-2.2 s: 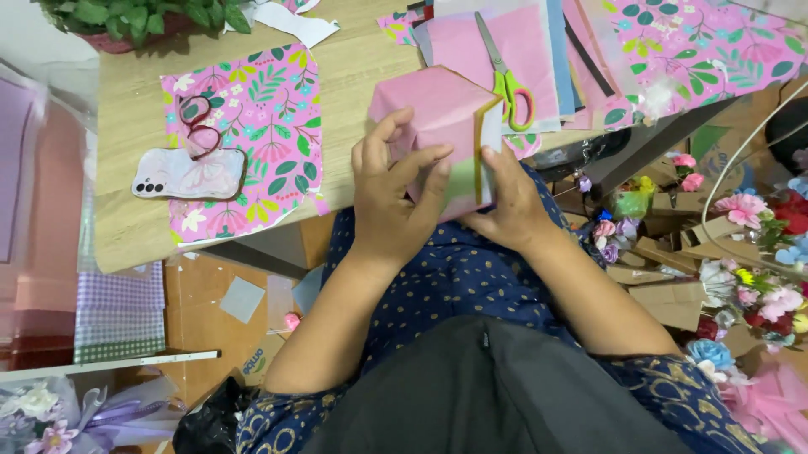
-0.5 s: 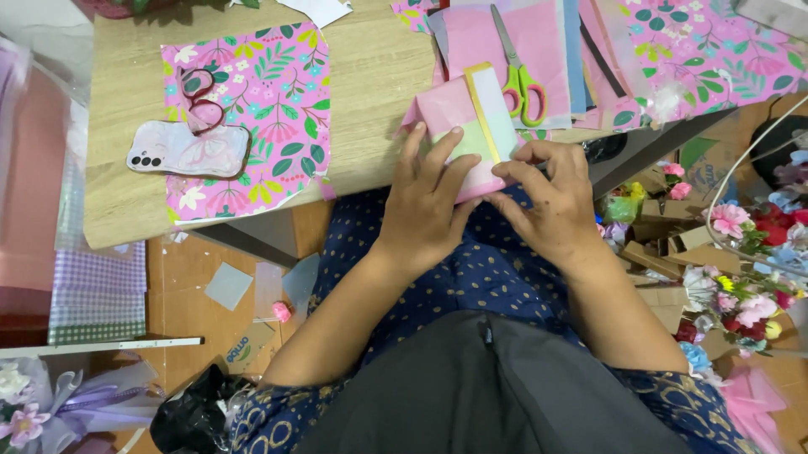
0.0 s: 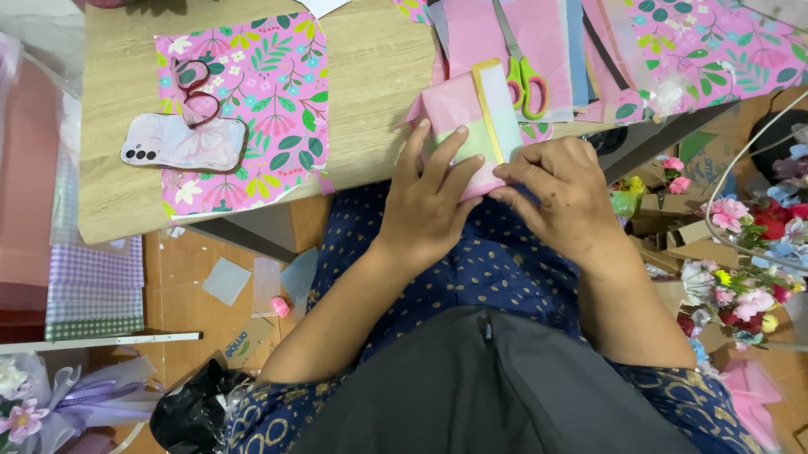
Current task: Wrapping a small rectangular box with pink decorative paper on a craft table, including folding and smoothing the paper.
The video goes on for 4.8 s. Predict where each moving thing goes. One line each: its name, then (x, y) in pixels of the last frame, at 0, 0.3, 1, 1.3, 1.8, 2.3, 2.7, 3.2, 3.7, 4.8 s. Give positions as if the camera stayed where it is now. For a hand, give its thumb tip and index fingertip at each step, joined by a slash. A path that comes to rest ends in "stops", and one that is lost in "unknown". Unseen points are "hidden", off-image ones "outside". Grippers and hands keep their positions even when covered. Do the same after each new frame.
left hand: (480, 191)/(477, 157) (480, 193)/(479, 160) (480, 191)/(480, 155) (482, 193)/(481, 159) (480, 188)/(480, 155) (481, 189)/(482, 156) (480, 188)/(481, 153) (474, 188)/(478, 162) (477, 184)/(477, 154) (483, 203)/(446, 132)
right hand: (493, 182)/(500, 169) (494, 179)/(501, 174) (497, 181)/(504, 172) (497, 181)/(506, 176) (498, 166)/(503, 163) (496, 180)/(506, 173) (495, 167)/(510, 159) (652, 82)/(644, 94) (677, 112)/(678, 117) (511, 186)/(519, 147)

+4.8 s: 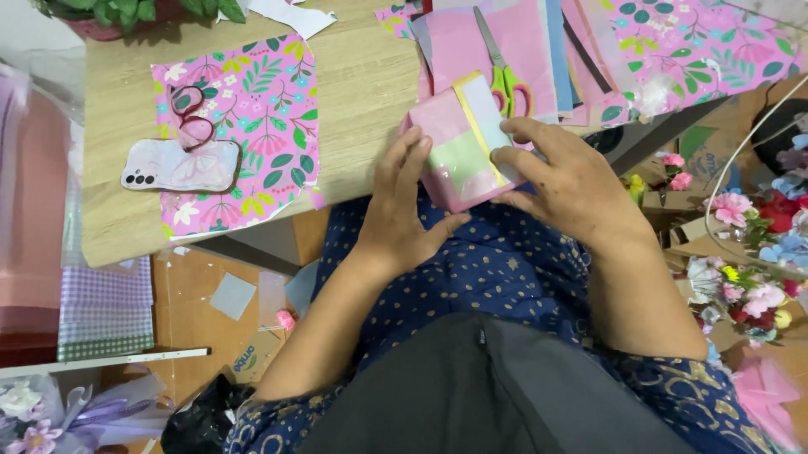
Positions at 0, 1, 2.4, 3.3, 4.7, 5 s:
small box wrapped in pink and white paper: (465, 143) (461, 134) (460, 126) (464, 140) (469, 160) (470, 161)
left hand: (468, 213)/(424, 146) (445, 186)/(449, 150) (433, 174)/(449, 149) (456, 192)/(460, 177) (426, 171)/(422, 167) (447, 186)/(438, 176)
right hand: (495, 194)/(499, 156) (456, 184)/(500, 109) (473, 165)/(492, 120) (484, 176)/(501, 153) (498, 173)/(513, 141) (512, 163)/(517, 140)

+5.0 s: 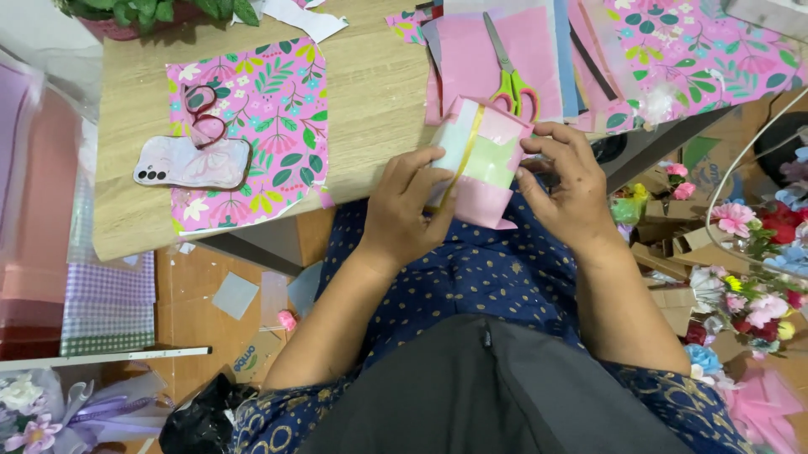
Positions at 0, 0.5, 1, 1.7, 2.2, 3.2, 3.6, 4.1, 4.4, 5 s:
small box wrapped in pink and white paper: (480, 161) (478, 184) (477, 185) (475, 187) (477, 190) (477, 184) (484, 185) (489, 182) (492, 185) (478, 185)
left hand: (457, 185)/(448, 175) (469, 214)/(472, 168) (467, 215)/(467, 175) (465, 221)/(463, 184) (464, 215)/(458, 182) (465, 216)/(469, 182) (469, 213)/(473, 180) (468, 206)/(472, 172) (467, 209)/(476, 174) (469, 221)/(475, 186)
right hand: (520, 165)/(527, 141) (501, 191)/(520, 144) (489, 188)/(510, 143) (482, 155)/(488, 146) (475, 170)/(485, 147) (510, 129)/(509, 132) (696, 70)/(699, 71) (663, 126)/(659, 127) (553, 147)/(583, 108) (483, 162)/(496, 140)

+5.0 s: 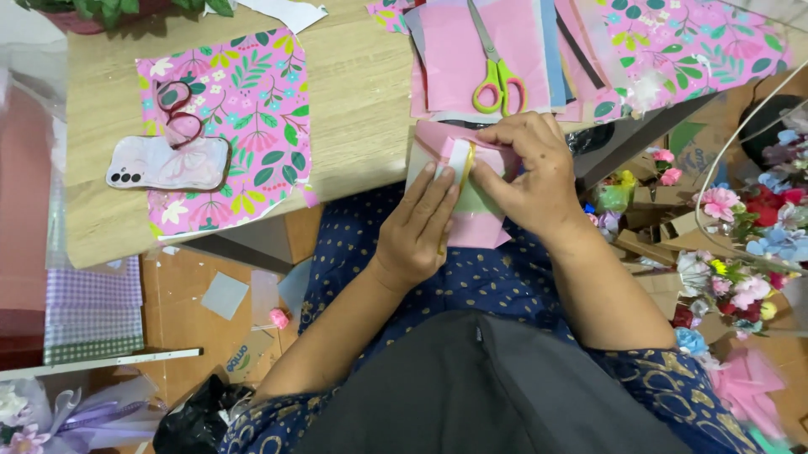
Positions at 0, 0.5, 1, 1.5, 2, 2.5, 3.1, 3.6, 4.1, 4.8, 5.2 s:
small box wrapped in pink and white paper: (462, 182) (454, 183) (436, 149) (405, 126) (411, 128) (417, 134) (419, 133) (417, 132) (412, 125) (412, 130) (420, 117)
left hand: (453, 219)/(459, 183) (441, 214)/(453, 181) (444, 200)/(454, 182) (429, 190)/(438, 183) (430, 196)/(436, 183) (443, 184)/(439, 152) (447, 183)/(443, 171) (448, 183)/(444, 168) (443, 179)/(444, 164) (472, 229)/(465, 211) (461, 186)/(449, 171)
right hand: (467, 158)/(479, 135) (492, 133)/(492, 137) (507, 148)/(504, 129) (480, 149)/(478, 125) (484, 158)/(478, 147) (482, 171)/(481, 159) (480, 170)/(475, 161) (479, 169)/(479, 160) (471, 165)/(471, 159) (476, 153)/(474, 151) (480, 159)/(484, 158)

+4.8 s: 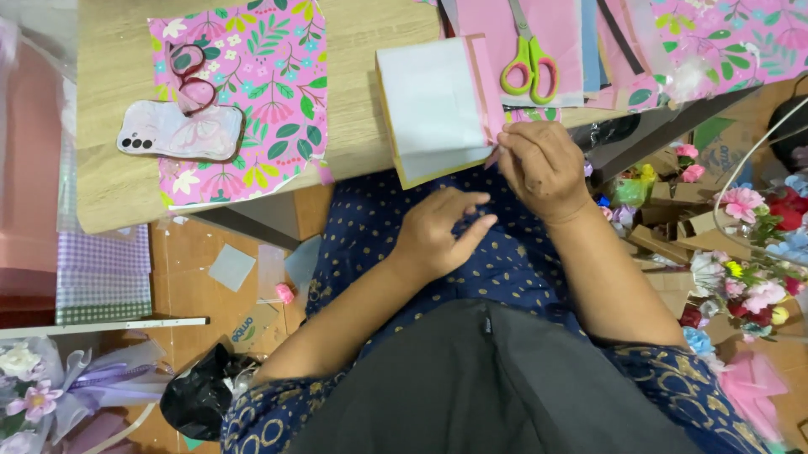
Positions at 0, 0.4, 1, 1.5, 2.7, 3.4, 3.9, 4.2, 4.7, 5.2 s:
small box wrapped in pink and white paper: (438, 108) (449, 95) (445, 87) (445, 86) (445, 102) (442, 104) (440, 101) (445, 107) (440, 134) (428, 159)
left hand: (492, 217)/(488, 198) (486, 172)/(474, 154) (499, 140)/(479, 148) (501, 143)/(486, 149) (516, 193)/(493, 120) (486, 156)/(507, 138) (485, 171)/(502, 140) (484, 183)/(505, 141) (435, 187)/(501, 159) (452, 163)/(495, 156)
right hand: (505, 137)/(503, 135) (509, 143)/(513, 142) (503, 155)/(513, 145) (510, 146)/(511, 148) (530, 128)/(530, 131) (540, 123)/(541, 131) (764, 68)/(752, 73) (674, 105)/(669, 107) (490, 203)/(492, 106) (473, 200)/(467, 127)

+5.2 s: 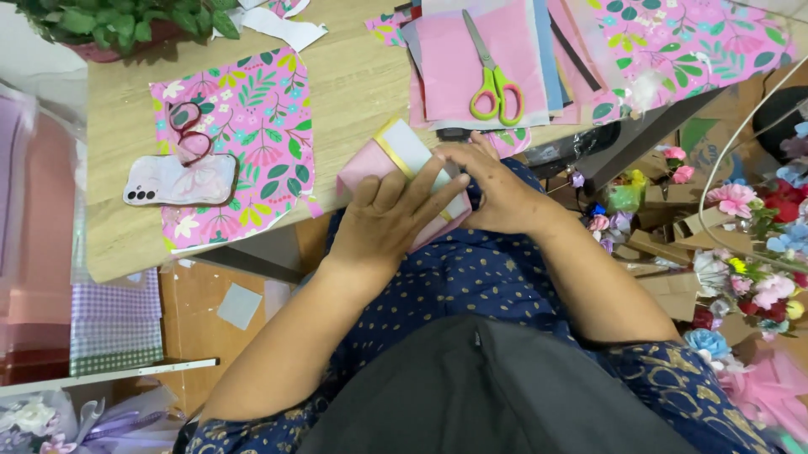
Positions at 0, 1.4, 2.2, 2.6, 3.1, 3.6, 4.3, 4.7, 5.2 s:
small box wrapped in pink and white paper: (404, 184) (363, 154) (414, 150) (400, 160) (402, 150) (387, 145) (391, 139) (391, 138) (386, 145)
left hand: (426, 186)/(462, 176) (355, 185)/(307, 179) (417, 225)/(351, 173) (395, 211)/(409, 157) (437, 201)/(381, 148) (449, 200)/(303, 161) (465, 204)/(308, 180) (460, 200)/(307, 176) (461, 208)/(315, 184)
right hand: (454, 219)/(438, 152) (456, 206)/(465, 216) (486, 190)/(486, 146) (464, 194)/(459, 164) (472, 192)/(495, 162) (461, 192)/(470, 200) (468, 182)/(473, 174) (472, 169)/(470, 169) (473, 176)/(481, 175)

